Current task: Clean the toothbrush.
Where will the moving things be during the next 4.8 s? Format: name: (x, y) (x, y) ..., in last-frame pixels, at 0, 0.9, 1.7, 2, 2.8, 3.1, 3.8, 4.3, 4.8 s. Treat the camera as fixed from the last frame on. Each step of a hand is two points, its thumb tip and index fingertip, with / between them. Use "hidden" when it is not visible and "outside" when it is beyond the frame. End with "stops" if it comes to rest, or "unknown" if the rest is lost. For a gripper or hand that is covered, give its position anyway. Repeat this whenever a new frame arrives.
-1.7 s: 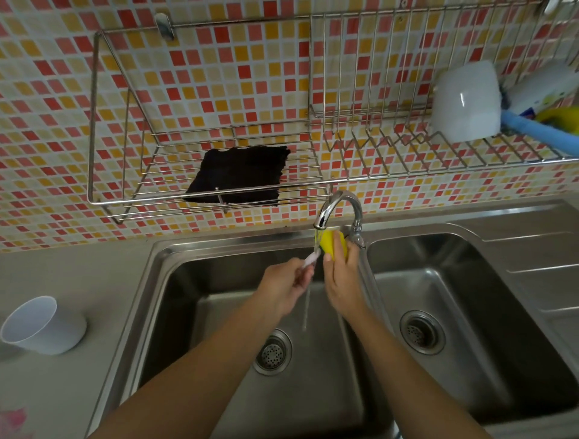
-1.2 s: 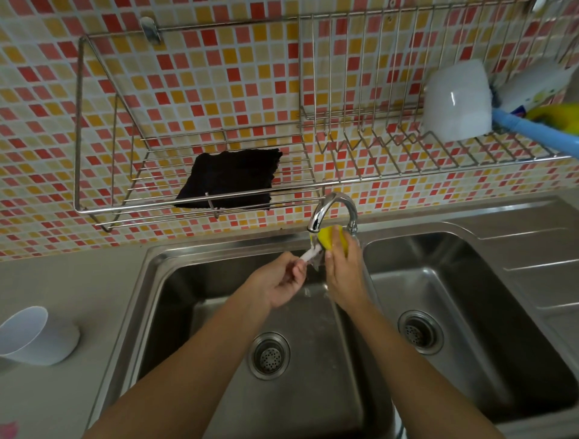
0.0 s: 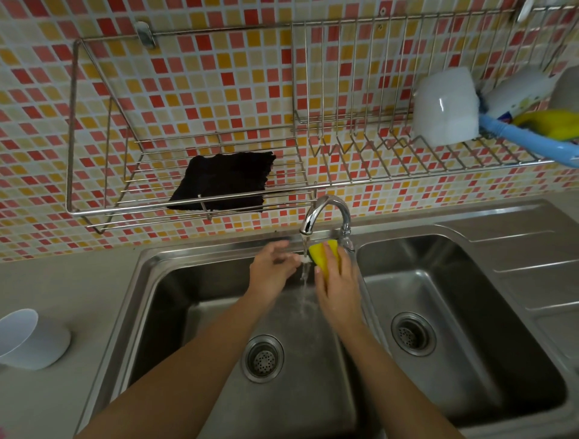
small white stick (toothbrush): (303, 259) (305, 254) (311, 251) (307, 258) (271, 306) (268, 311) (260, 325) (202, 326) (123, 327)
yellow sponge: (324, 253) (329, 241) (337, 244) (327, 249) hidden hidden hidden (270, 334) (164, 258)
left hand: (298, 258)/(294, 249) (294, 246)/(301, 252) (303, 252)/(303, 247) (302, 257)/(304, 249) (265, 288)/(268, 279) (262, 291)/(266, 282) (251, 303)/(250, 309) (207, 332)/(198, 341) (98, 307)/(107, 304)
right hand: (316, 267)/(322, 243) (317, 263)/(325, 231) (329, 253)/(337, 230) (317, 260)/(314, 235) (314, 300)/(314, 314) (338, 268)/(335, 257) (304, 295)/(309, 308) (272, 298)/(267, 299) (147, 254)/(163, 207)

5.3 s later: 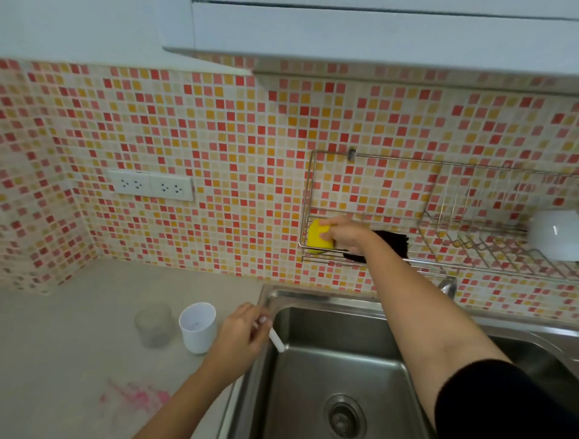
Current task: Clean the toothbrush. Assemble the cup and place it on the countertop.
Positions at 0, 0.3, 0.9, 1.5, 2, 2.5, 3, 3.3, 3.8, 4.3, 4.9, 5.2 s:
small white stick (toothbrush): (274, 337) (271, 338) (181, 302) (189, 317) (202, 320) (201, 323) hidden hidden hidden hidden hidden hidden
white plastic cup: (198, 328) (198, 328) (198, 328) (200, 326) (201, 330) (202, 326) (232, 304) (247, 304) (207, 314) (204, 313) (205, 324) (206, 324)
clear plastic cup: (156, 325) (156, 325) (156, 325) (156, 325) (156, 325) (156, 325) (185, 323) (211, 329) (202, 336) (202, 342) (203, 351) (205, 351)
left hand: (269, 317)/(272, 315) (266, 318)/(268, 317) (163, 293)/(167, 292) (185, 303)/(189, 303) (202, 311)/(210, 306) (146, 306)/(147, 283) (187, 341)/(178, 319) (215, 346)/(197, 332) (217, 344)/(199, 329) (215, 346)/(202, 327) (201, 355)/(202, 327) (192, 355)/(201, 326)
right hand: (321, 236)/(319, 224) (318, 237)/(316, 222) (231, 332)/(230, 325) (182, 346)/(208, 315) (181, 342)/(210, 314) (182, 347)/(210, 319) (219, 329)/(245, 297) (243, 328)/(252, 288) (227, 321)/(198, 290) (200, 329)/(216, 288) (203, 342)/(218, 305) (204, 348)/(221, 304)

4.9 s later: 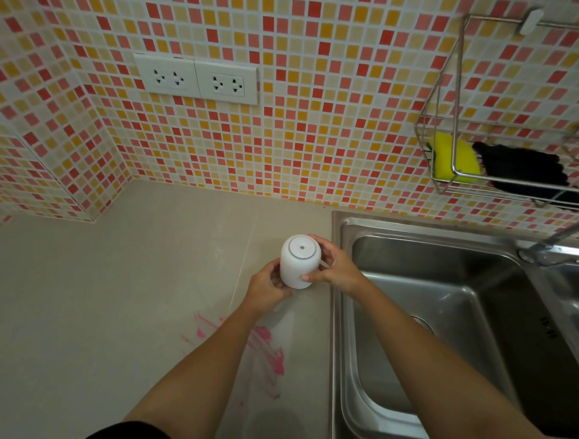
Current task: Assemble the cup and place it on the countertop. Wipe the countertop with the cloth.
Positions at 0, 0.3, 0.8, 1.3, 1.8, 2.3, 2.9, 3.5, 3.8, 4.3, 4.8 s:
black cloth: (525, 173) (525, 173) (525, 173) (525, 173) (524, 175) (565, 128) (219, 308) (249, 337) (219, 357) (229, 343) (236, 362)
left hand: (294, 292)/(285, 262) (284, 292)/(283, 261) (423, 204)/(430, 167) (536, 136)/(512, 143) (536, 162)/(503, 155) outside (233, 289)/(238, 279) (284, 344)/(271, 318) (244, 351)/(237, 334) (256, 339)/(248, 318) (269, 378)/(266, 356)
right hand: (302, 282)/(306, 240) (303, 288)/(309, 239) (481, 218)/(474, 185) outside outside outside (337, 363)/(328, 320) (319, 351)/(325, 320) (320, 353)/(326, 320) (322, 352)/(327, 320) (326, 348)/(328, 320)

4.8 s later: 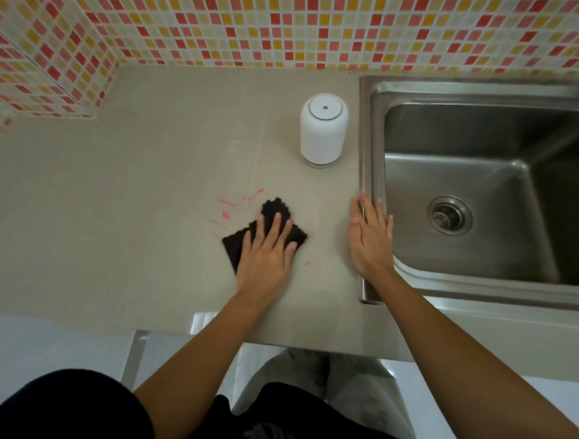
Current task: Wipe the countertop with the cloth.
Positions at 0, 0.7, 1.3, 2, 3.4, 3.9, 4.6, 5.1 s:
black cloth: (264, 238) (275, 277) (272, 322) (144, 297) (258, 311) (235, 197) (268, 224) (275, 232)
left hand: (298, 247)/(293, 231) (294, 296)/(298, 277) (283, 359)/(302, 333) (165, 301)/(170, 270) (259, 331)/(267, 306) (253, 191)/(244, 173) (285, 244)/(283, 219) (298, 246)/(297, 223)

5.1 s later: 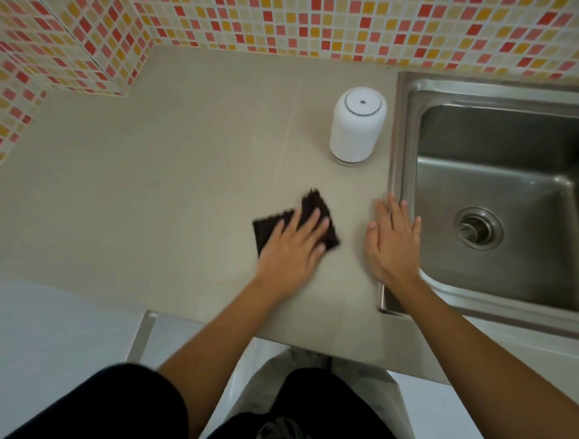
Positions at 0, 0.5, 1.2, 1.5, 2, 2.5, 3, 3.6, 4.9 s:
white plastic cup: (357, 125) (358, 125) (416, 55) (421, 58) (357, 110) (345, 108) stops
black cloth: (296, 230) (228, 173) (342, 157) (308, 186) (285, 268) (295, 269) (177, 182) (323, 249) outside
left hand: (318, 246)/(320, 223) (259, 187)/(256, 171) (361, 172)/(367, 158) (322, 186)/(329, 177) (300, 289)/(314, 268) (299, 292)/(310, 272) (198, 173)/(192, 157) (324, 229)/(325, 230) unknown
right hand: (374, 223)/(383, 197) (331, 156)/(375, 120) (383, 102)/(431, 48) (387, 105)/(434, 53) (336, 148)/(371, 108) (332, 169)/(365, 128) (369, 222)/(389, 194) (395, 215)/(394, 197) unknown

